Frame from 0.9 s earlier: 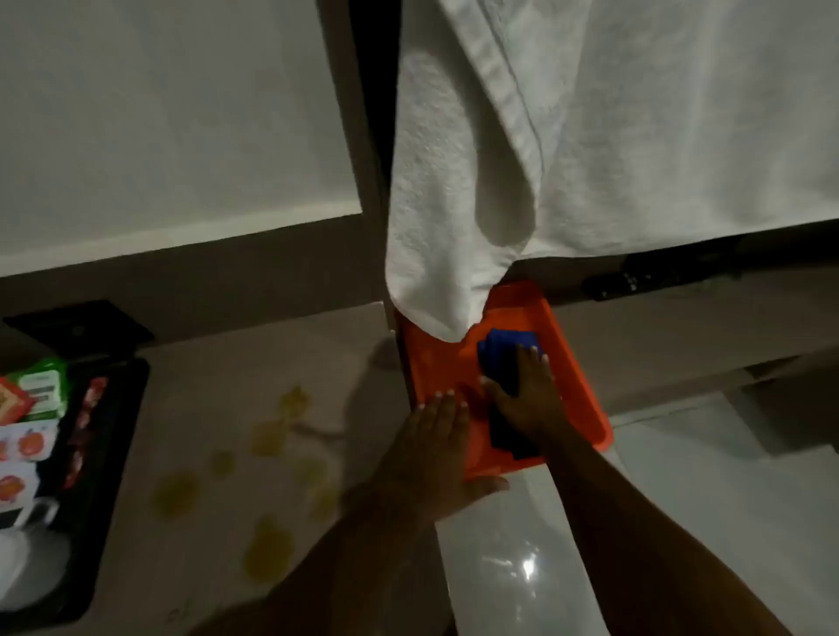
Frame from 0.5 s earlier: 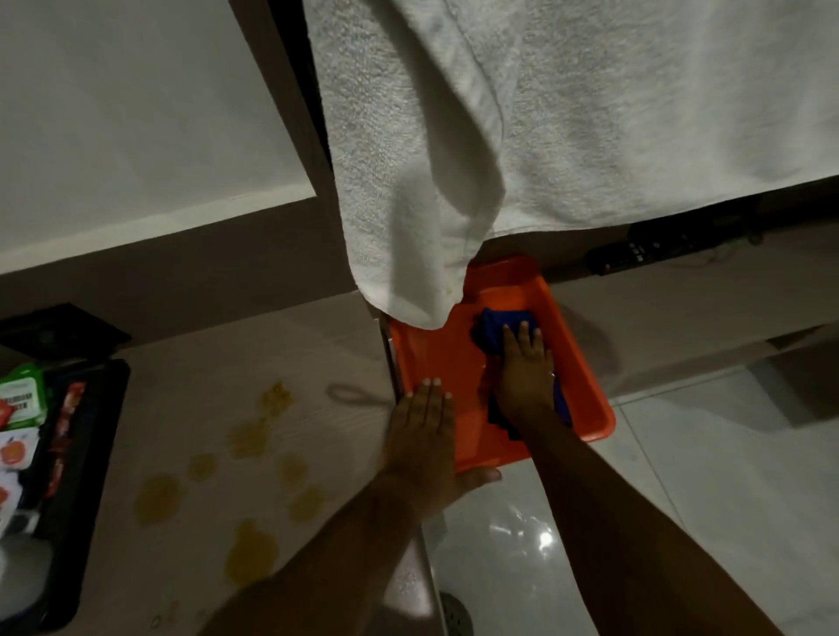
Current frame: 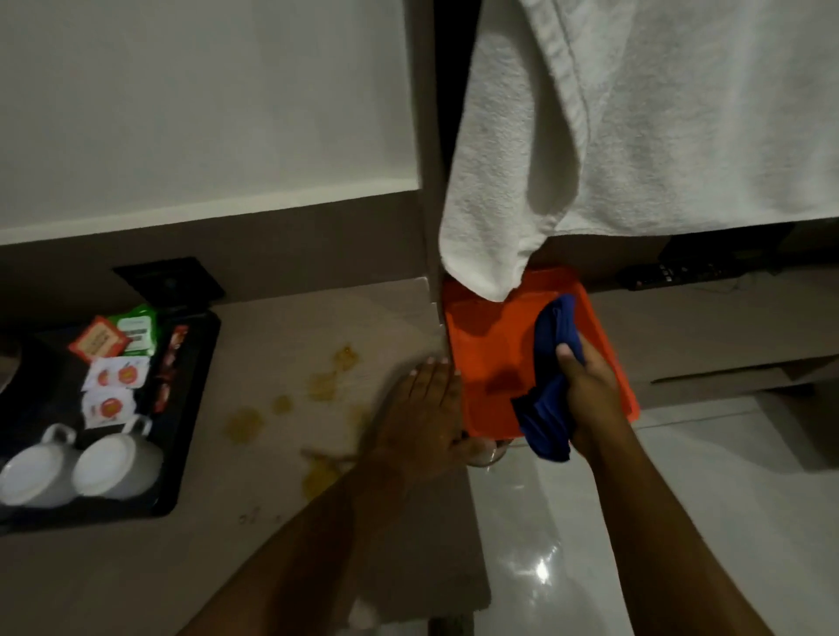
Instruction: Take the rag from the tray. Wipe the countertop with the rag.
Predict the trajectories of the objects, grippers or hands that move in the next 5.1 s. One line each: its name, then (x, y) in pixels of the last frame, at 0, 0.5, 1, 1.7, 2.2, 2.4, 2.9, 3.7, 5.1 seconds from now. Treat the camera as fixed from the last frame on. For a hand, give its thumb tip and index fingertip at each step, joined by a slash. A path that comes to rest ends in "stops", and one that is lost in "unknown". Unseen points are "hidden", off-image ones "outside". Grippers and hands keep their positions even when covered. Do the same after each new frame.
blue rag: (552, 380) (416, 472) (412, 498) (369, 468) (321, 488) (265, 576) (240, 534) (310, 547) (383, 368)
left hand: (490, 439)/(456, 366) (240, 570)/(206, 523) (92, 571)/(40, 559) (88, 567)/(34, 553) (88, 565)/(33, 550) (84, 564)/(32, 549) (92, 566)/(36, 550) (97, 553)/(30, 547) (102, 543)/(35, 540)
right hand: (559, 347)/(552, 330) (392, 447)/(412, 405) (390, 478)/(395, 431) (345, 444)/(375, 411) (292, 462)/(325, 424) (247, 580)/(240, 524) (203, 525)/(231, 469) (289, 546)/(287, 489) (357, 355)/(387, 331)

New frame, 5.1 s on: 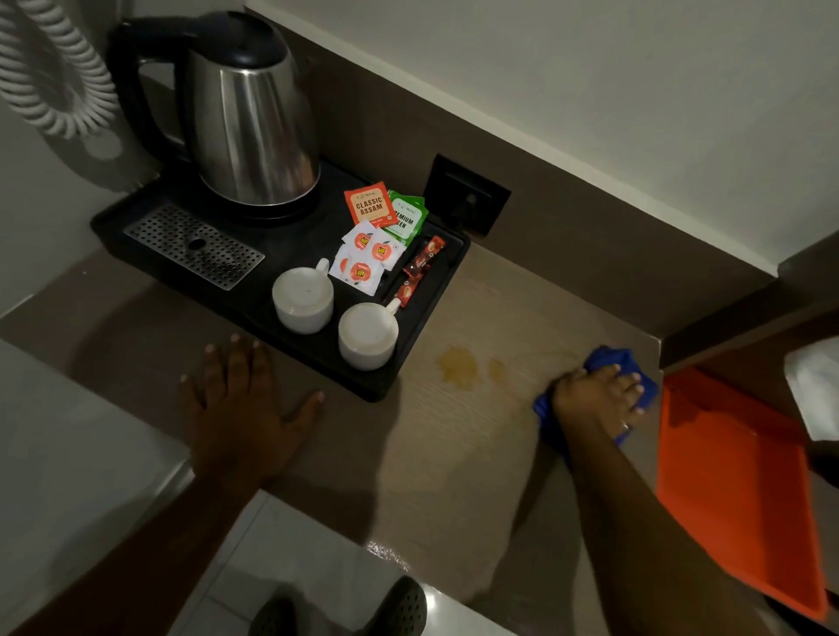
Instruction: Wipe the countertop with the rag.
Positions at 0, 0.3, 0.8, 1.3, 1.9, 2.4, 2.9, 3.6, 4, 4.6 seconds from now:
blue rag: (594, 400) (547, 419) (512, 404) (512, 413) (542, 467) (466, 404) (623, 587) (595, 579) (476, 489) (550, 336)
right hand: (581, 373)/(616, 370) (540, 411)/(543, 371) (502, 397)/(500, 359) (506, 410)/(501, 371) (534, 469)/(534, 422) (441, 391)/(466, 354) (609, 576)/(641, 573) (578, 552)/(607, 514) (449, 484)/(466, 430) (534, 323)/(555, 303)

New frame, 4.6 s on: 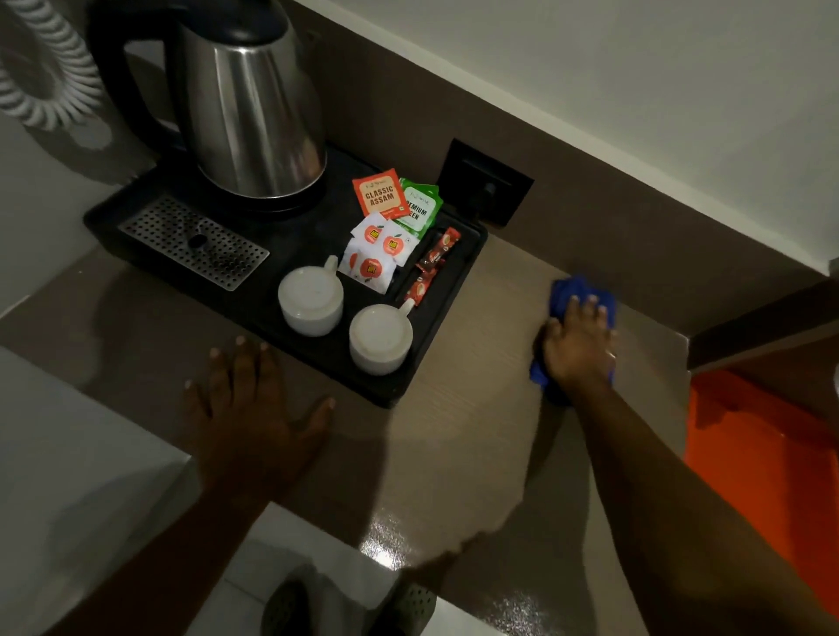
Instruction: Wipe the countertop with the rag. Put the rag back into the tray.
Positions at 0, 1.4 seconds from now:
blue rag: (573, 334) outside
left hand: (327, 400)/(261, 348) (750, 589)/(735, 495)
right hand: (556, 320)/(578, 299) outside

